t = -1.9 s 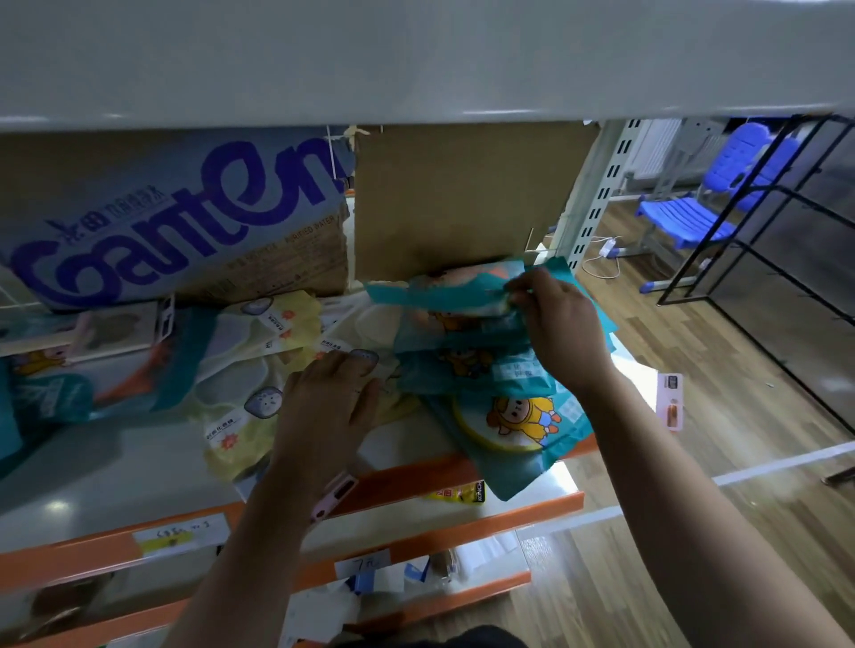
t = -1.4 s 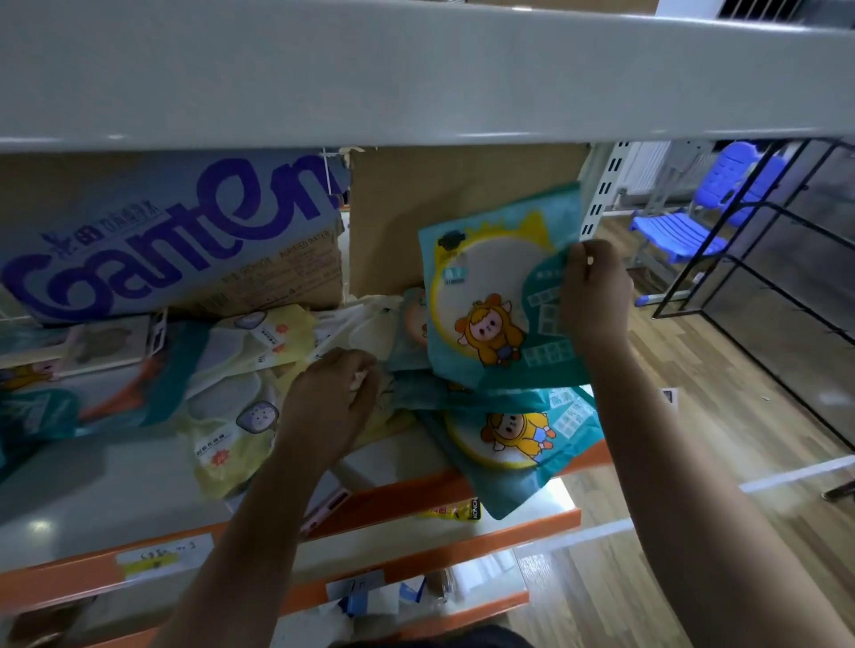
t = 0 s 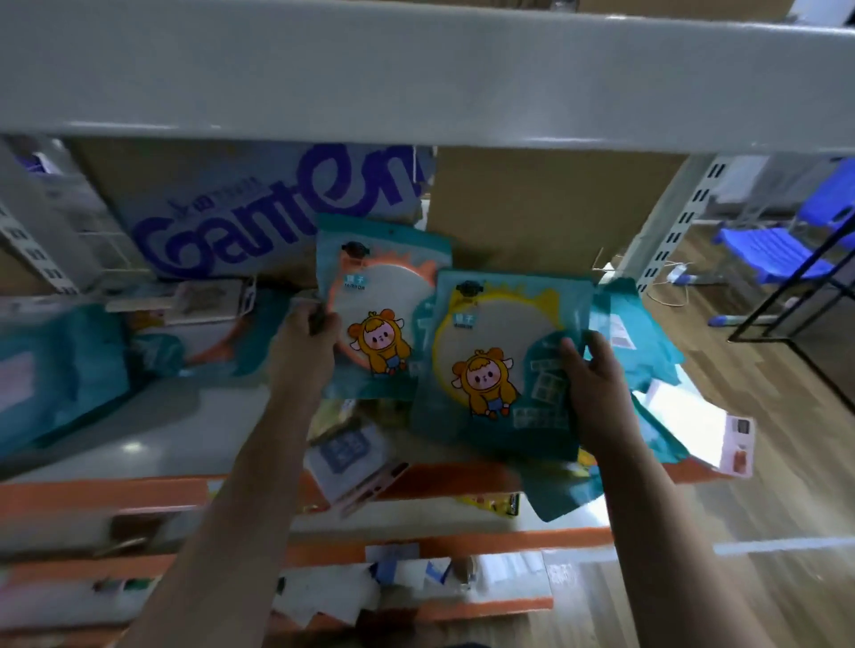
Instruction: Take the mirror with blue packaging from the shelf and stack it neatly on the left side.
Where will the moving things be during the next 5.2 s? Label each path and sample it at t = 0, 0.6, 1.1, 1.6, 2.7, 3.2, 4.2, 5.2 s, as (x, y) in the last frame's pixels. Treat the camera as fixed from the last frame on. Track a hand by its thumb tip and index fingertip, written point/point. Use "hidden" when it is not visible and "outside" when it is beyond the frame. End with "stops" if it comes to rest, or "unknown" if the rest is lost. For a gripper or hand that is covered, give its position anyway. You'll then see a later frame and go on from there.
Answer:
yellow mirror in teal packet: (505, 363) (228, 396) (18, 427) outside outside outside outside outside
orange mirror in teal packet: (381, 307) outside outside outside outside outside outside outside
left hand: (334, 316)/(329, 310) outside outside outside outside outside outside outside
right hand: (562, 339)/(555, 338) (260, 374)/(250, 383) (12, 416)/(12, 426) outside outside outside outside outside

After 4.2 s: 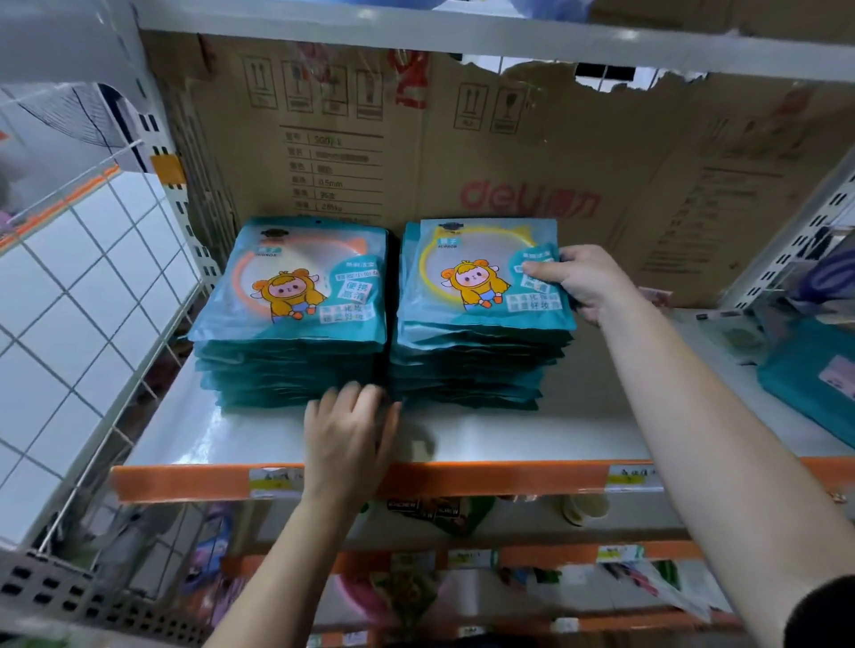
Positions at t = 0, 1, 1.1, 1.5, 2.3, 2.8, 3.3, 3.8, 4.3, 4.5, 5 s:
left hand: (391, 403)/(379, 407) (512, 429)/(502, 428) (565, 431)/(550, 429) outside outside outside outside outside outside outside outside
right hand: (518, 274)/(527, 270) (628, 370)/(619, 365) (671, 395)/(660, 387) outside outside outside outside outside outside outside outside

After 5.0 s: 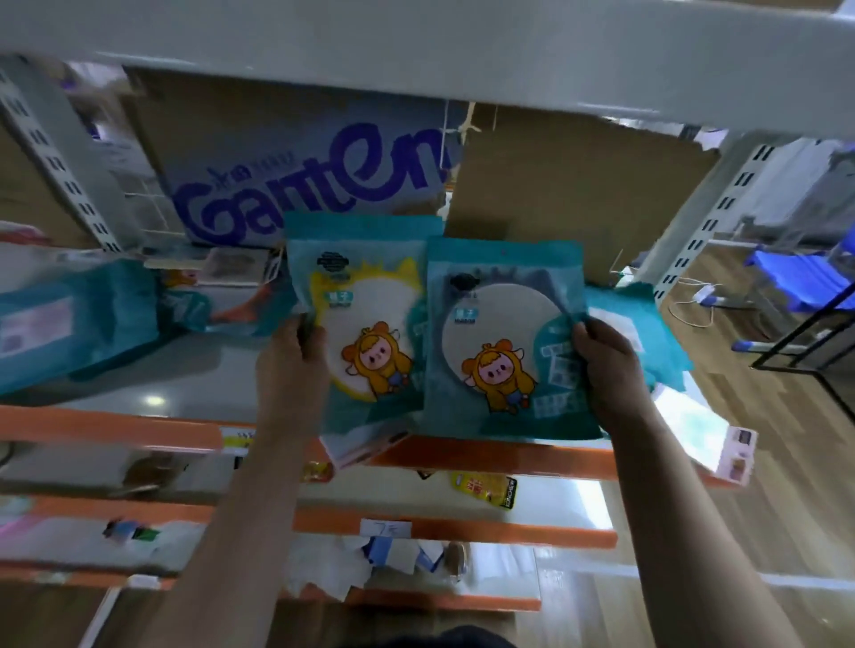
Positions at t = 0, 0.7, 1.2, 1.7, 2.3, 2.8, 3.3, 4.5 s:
grey mirror in teal packet: (508, 339) (136, 355) outside outside outside outside outside outside
yellow mirror in teal packet: (363, 323) outside outside outside outside outside outside outside
left hand: (315, 323)/(318, 320) outside outside outside outside outside outside outside
right hand: (573, 327)/(557, 330) (206, 341)/(185, 350) outside outside outside outside outside outside

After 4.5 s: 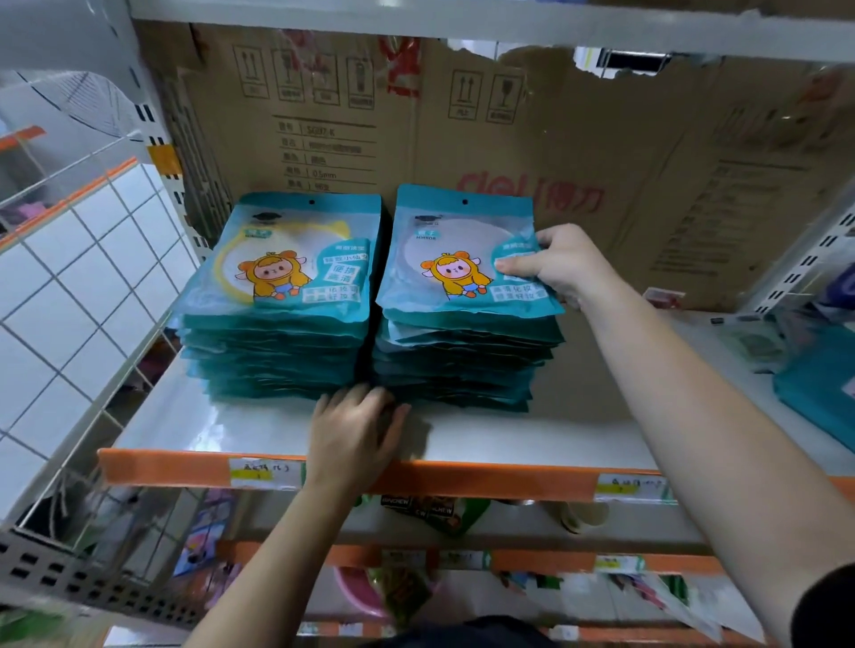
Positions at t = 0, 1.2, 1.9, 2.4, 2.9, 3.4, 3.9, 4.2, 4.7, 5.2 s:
grey mirror in teal packet: (465, 257) (430, 250) stops
orange mirror in teal packet: (822, 385) (822, 385) (822, 385) (743, 386) (760, 364) (782, 313) (732, 385) (721, 393) (721, 392) (730, 391)
left hand: (401, 411)/(386, 415) (702, 453)/(688, 448) outside outside outside outside outside/(833, 368) (849, 394)/(805, 383) (849, 386)/(803, 371) outside/(854, 399)
right hand: (494, 271)/(508, 261) (792, 436)/(781, 421) outside outside outside outside outside outside outside outside

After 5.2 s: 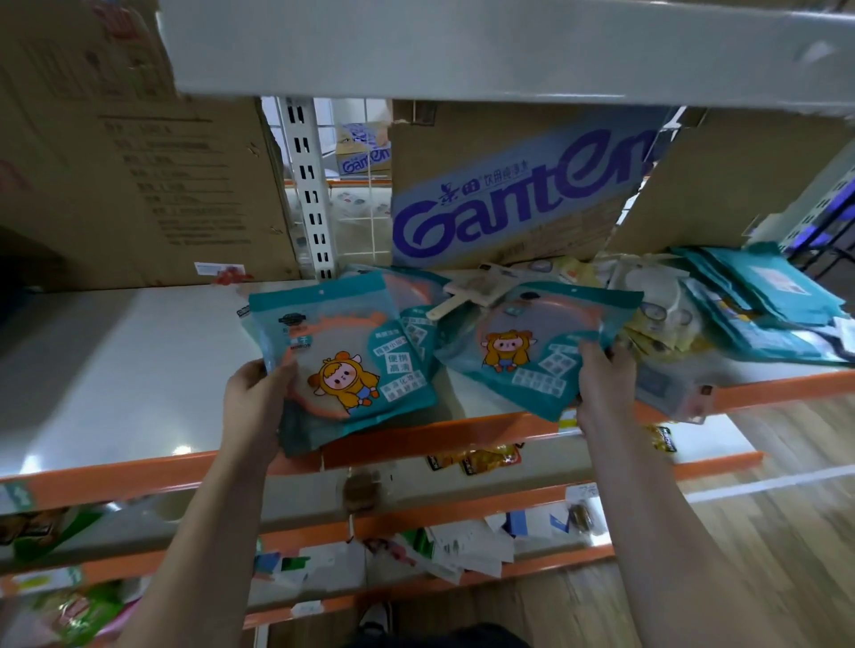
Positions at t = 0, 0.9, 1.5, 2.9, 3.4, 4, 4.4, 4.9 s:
orange mirror in teal packet: (341, 358) (64, 418) outside outside outside outside stops
orange mirror in teal packet: (537, 345) (314, 387) (111, 340) outside outside outside outside outside
left hand: (293, 360)/(292, 363) outside outside outside outside outside outside outside
right hand: (583, 342)/(582, 335) (371, 375)/(358, 386) (165, 326)/(145, 334) outside outside outside outside outside

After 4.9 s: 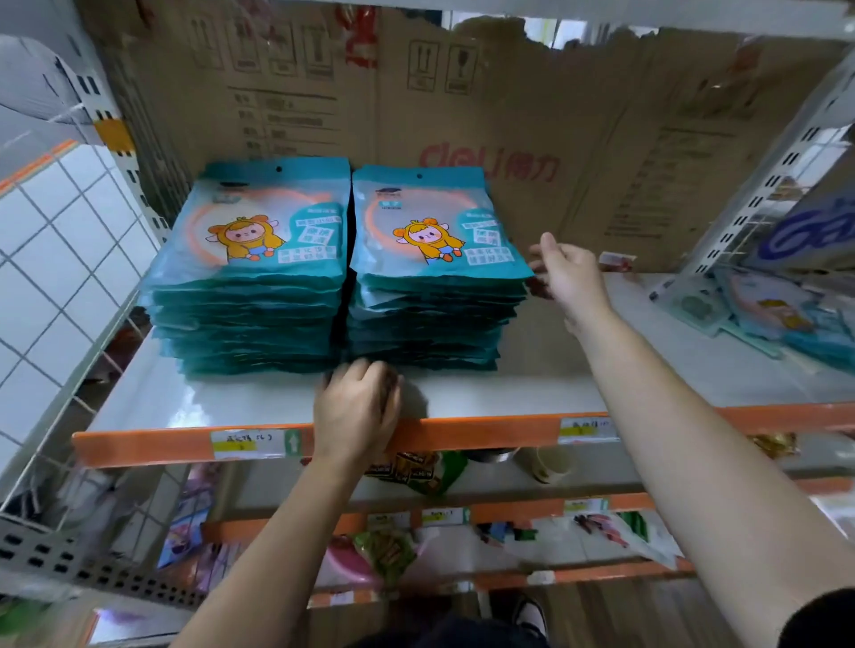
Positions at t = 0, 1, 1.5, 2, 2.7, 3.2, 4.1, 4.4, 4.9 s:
orange mirror in teal packet: (782, 310) (782, 310) (782, 310) (755, 324) (728, 321) (725, 333) (735, 334) (740, 339) (693, 354)
grey mirror in teal packet: hidden hidden hidden hidden (820, 329) (811, 330) outside outside outside
left hand: (392, 382)/(382, 388) (837, 395)/(819, 392) (802, 319)/(783, 311) (784, 309)/(760, 295) (737, 295)/(727, 295) (730, 311)/(721, 310) (742, 316)/(730, 314) (752, 323)/(730, 319) (697, 354)/(679, 350)
right hand: (543, 234)/(527, 251) outside outside outside (839, 330)/outside (838, 336)/outside outside outside outside

